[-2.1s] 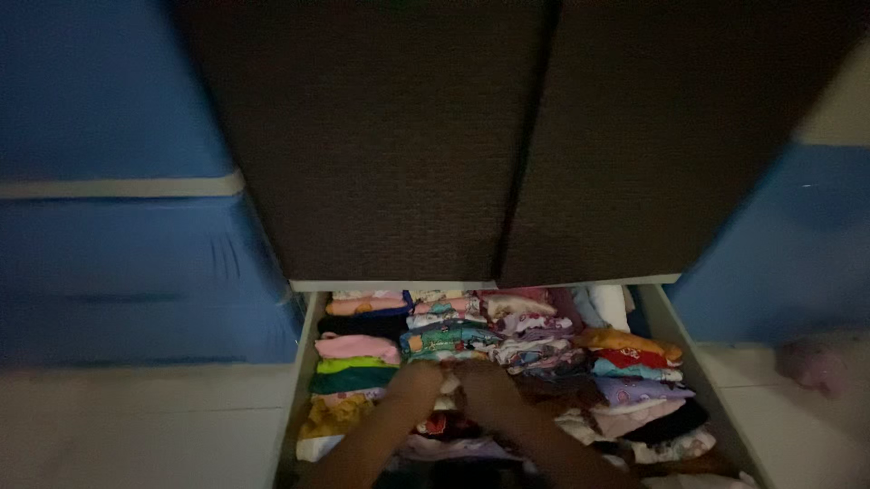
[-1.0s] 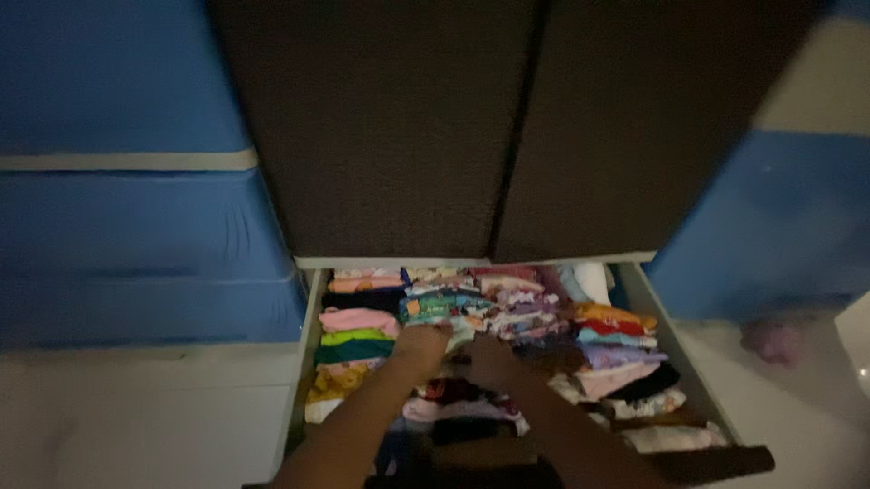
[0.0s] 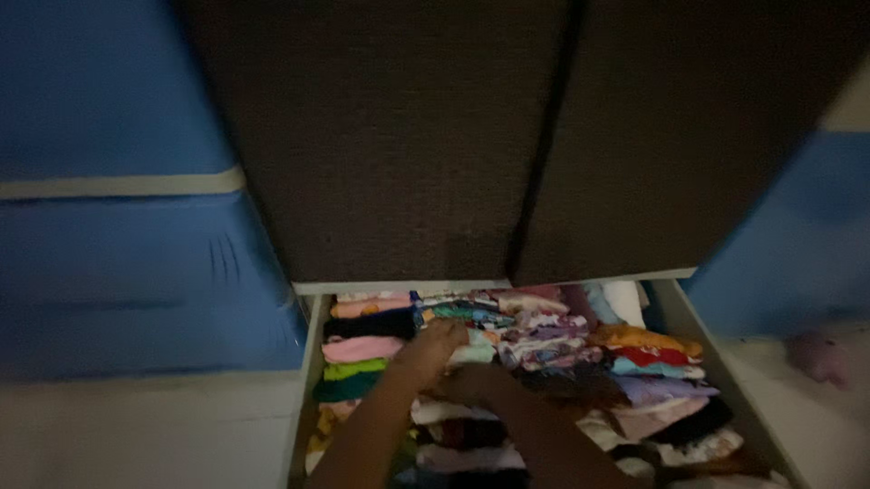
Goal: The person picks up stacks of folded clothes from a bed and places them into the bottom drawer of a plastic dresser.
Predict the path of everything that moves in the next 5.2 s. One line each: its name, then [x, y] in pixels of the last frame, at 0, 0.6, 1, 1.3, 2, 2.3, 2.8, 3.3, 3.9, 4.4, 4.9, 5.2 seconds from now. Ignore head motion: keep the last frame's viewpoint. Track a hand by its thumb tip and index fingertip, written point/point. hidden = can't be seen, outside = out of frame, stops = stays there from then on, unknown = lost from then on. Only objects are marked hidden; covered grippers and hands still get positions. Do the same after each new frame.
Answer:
folded yellow patterned garment: hidden hidden hidden hidden [448, 356] [446, 367] [435, 392] [452, 395] [465, 381] stops
left hand: [445, 362]/[467, 333] [480, 343]/[483, 337] [458, 349]/[475, 330] [445, 370]/[455, 335] [494, 426]/[487, 411] [497, 420]/[489, 403] [434, 410]/[428, 382] [421, 400]/[419, 393] [426, 361]/[411, 358] [489, 340]/[471, 311] [485, 330]/[469, 297] [478, 328]/[464, 300]
right hand: [447, 396]/[443, 393] [457, 393]/[450, 389] [444, 386]/[436, 374] [454, 388]/[447, 377] [458, 368]/[474, 360] [459, 376]/[461, 371] [457, 402]/[457, 391] [484, 404]/[478, 383] [484, 372]/[481, 368] [510, 340]/[515, 328] [486, 332]/[478, 307] [484, 332]/[486, 313]

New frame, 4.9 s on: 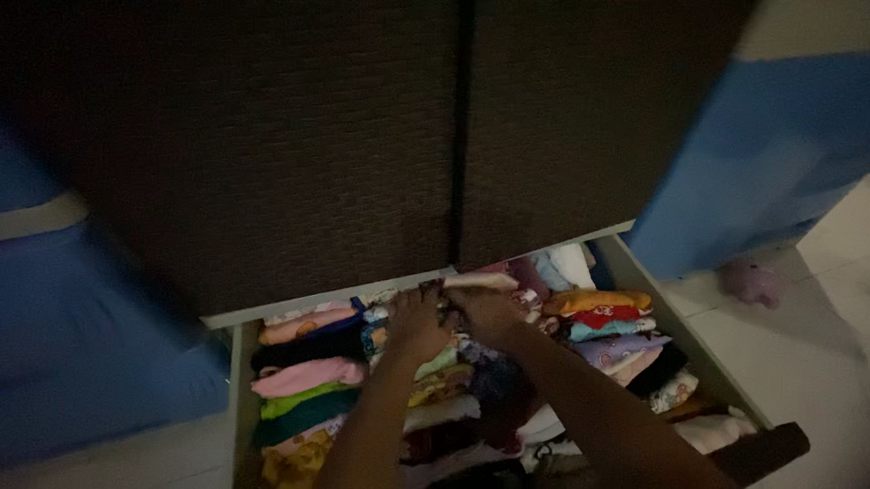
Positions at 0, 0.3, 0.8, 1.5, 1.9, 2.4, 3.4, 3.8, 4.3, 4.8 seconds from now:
folded rust-brown garment: [506, 414] [506, 414] [506, 414] [506, 414] [506, 414] [506, 414] [505, 380] [497, 389] [497, 379] [492, 395]
left hand: [459, 314]/[438, 284] [452, 314]/[433, 287] [467, 331]/[427, 293] [461, 338]/[428, 299] [440, 371]/[423, 323] [489, 377]/[487, 343] [457, 373]/[455, 360] [463, 400]/[459, 378] [452, 379]/[450, 366] [449, 394]/[447, 387]
right hand: [462, 316]/[449, 291] [460, 317]/[458, 296] [460, 293]/[460, 271] [463, 317]/[459, 287] [510, 352]/[508, 334] [539, 335]/[523, 310] [539, 367]/[520, 348] [511, 387]/[495, 363] [476, 428]/[481, 394] [469, 463]/[466, 405]

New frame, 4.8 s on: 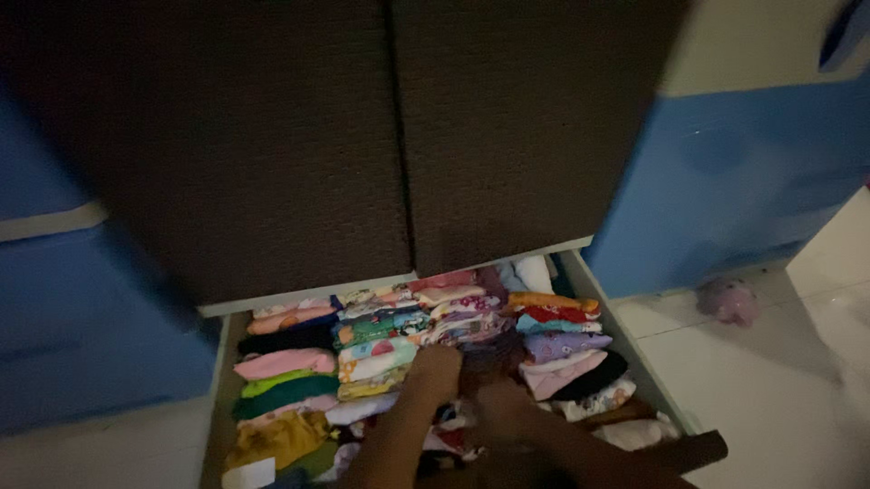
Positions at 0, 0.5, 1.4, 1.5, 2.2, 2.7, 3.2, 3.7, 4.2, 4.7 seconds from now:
folded rust-brown garment: [478, 376] [471, 380] [468, 374] [471, 376] [490, 366] [485, 372] [481, 385] [496, 355] [493, 356] [488, 349]
left hand: [447, 378]/[446, 372] [446, 384]/[444, 376] [437, 388]/[442, 369] [436, 386]/[445, 373] [473, 357]/[474, 342] [476, 381]/[466, 359] [454, 379]/[447, 375] [472, 355]/[474, 341] [476, 360]/[480, 342] [466, 355]/[470, 330]
right hand: [461, 442]/[461, 388] [473, 409]/[476, 373] [516, 367]/[505, 353] [519, 363]/[508, 349] [506, 355]/[495, 318] [497, 359]/[489, 339] [504, 359]/[491, 341] [504, 351]/[495, 331] [503, 348]/[500, 331] [527, 341]/[527, 327]

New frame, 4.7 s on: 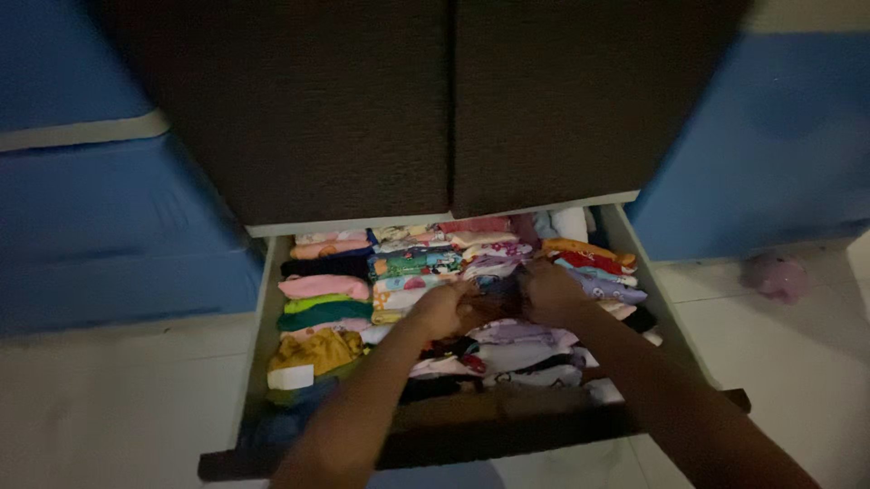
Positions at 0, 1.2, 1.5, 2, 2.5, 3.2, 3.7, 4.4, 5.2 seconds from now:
folded rust-brown garment: [492, 310] [484, 306] [487, 319] [510, 334] hidden hidden [523, 296] stops
left hand: [468, 313]/[476, 288] [459, 323]/[456, 320] [460, 327]/[466, 307] [462, 314]/[464, 302] [564, 269]/[553, 273] [557, 264]/[524, 274] [564, 265]/[531, 273] [445, 314]/[432, 267] [438, 316]/[407, 275]
right hand: [532, 306]/[534, 293] [495, 310]/[492, 294] [492, 322]/[486, 295] [491, 326]/[494, 301] [543, 300]/[559, 287] [523, 301]/[535, 289] [527, 291]/[537, 275] [492, 289]/[501, 248] [486, 320]/[501, 275]

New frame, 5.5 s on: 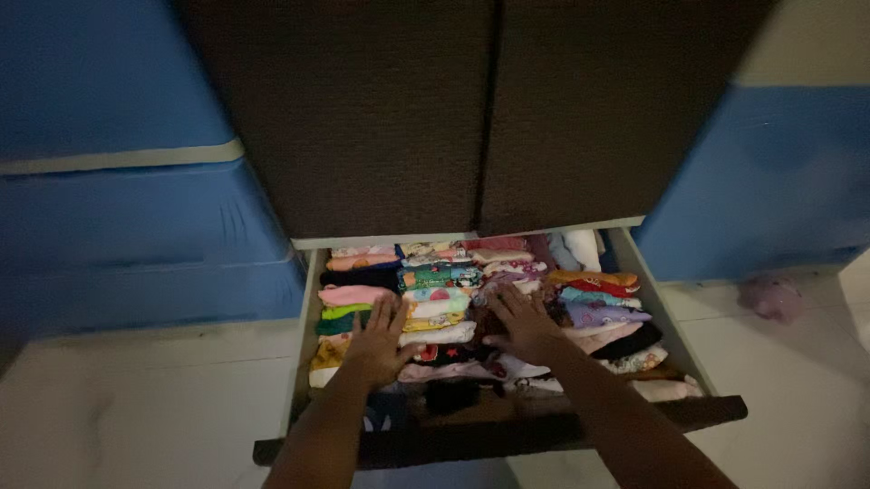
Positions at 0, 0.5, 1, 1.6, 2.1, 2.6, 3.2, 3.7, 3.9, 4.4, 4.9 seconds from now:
wide dark brown drawer: [489, 346] [489, 346] [489, 346] [479, 332] [478, 319] [475, 294] [460, 314] [460, 306] [462, 283] [457, 268] [455, 294]
left hand: [426, 344]/[403, 295] [438, 381]/[426, 319] [451, 411]/[440, 336] [436, 433]/[453, 318] [422, 385]/[442, 278] [431, 322]/[426, 283] [409, 320]/[434, 280] [419, 342]/[454, 312] [423, 312]/[458, 284] [409, 299]/[436, 263] [406, 310]/[426, 265]
right hand: [482, 342]/[488, 292] [462, 388]/[445, 326] [461, 426]/[435, 349] [486, 428]/[428, 350] [470, 386]/[424, 309] [492, 327]/[478, 279] [507, 312]/[533, 268] [489, 323]/[545, 292] [490, 305]/[540, 267] [487, 294]/[527, 247] [467, 274]/[505, 247]

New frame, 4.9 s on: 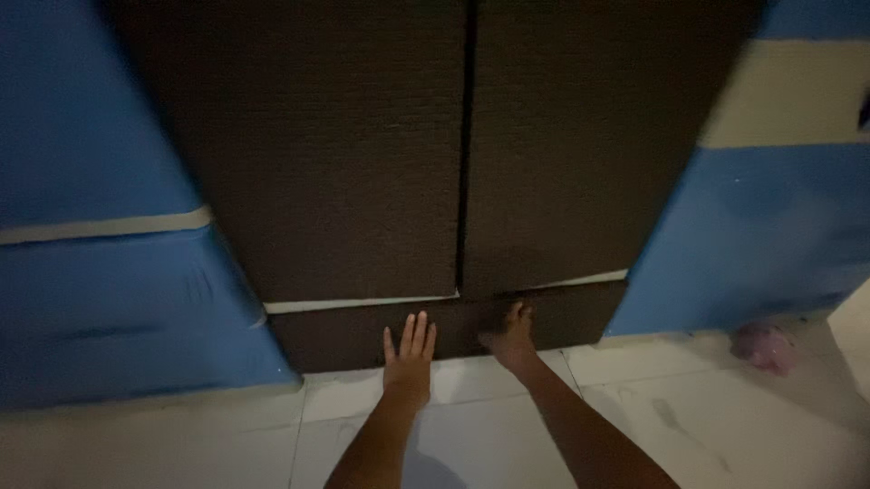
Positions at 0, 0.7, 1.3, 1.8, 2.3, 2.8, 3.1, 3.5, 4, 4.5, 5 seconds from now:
dark brown wardrobe door: [585, 139] [650, 183] [686, 241] [692, 316] stops
small dark brown drawer: hidden hidden [551, 258] [527, 281] [496, 295] [500, 294] [514, 300] [538, 331] [545, 355] [565, 361] [565, 361]
left hand: [409, 370]/[430, 321] [451, 317]/[442, 315] [480, 286]/[486, 283] [459, 303]/[466, 301] [474, 307]/[472, 304] [473, 321]/[478, 322] [506, 328]/[514, 331] [524, 310]/[515, 300] [525, 372]/[523, 334] [566, 368]/[543, 350] [619, 287]/[655, 225]
right hand: [474, 331]/[513, 300] [534, 345]/[525, 350] [484, 326]/[488, 322] [527, 287]/[515, 285] [537, 298]/[521, 295] [558, 310]/[526, 315] [570, 331]/[536, 318] [564, 314]/[566, 302] [566, 382]/[562, 350] [561, 360]/[559, 328] [628, 298]/[661, 243]

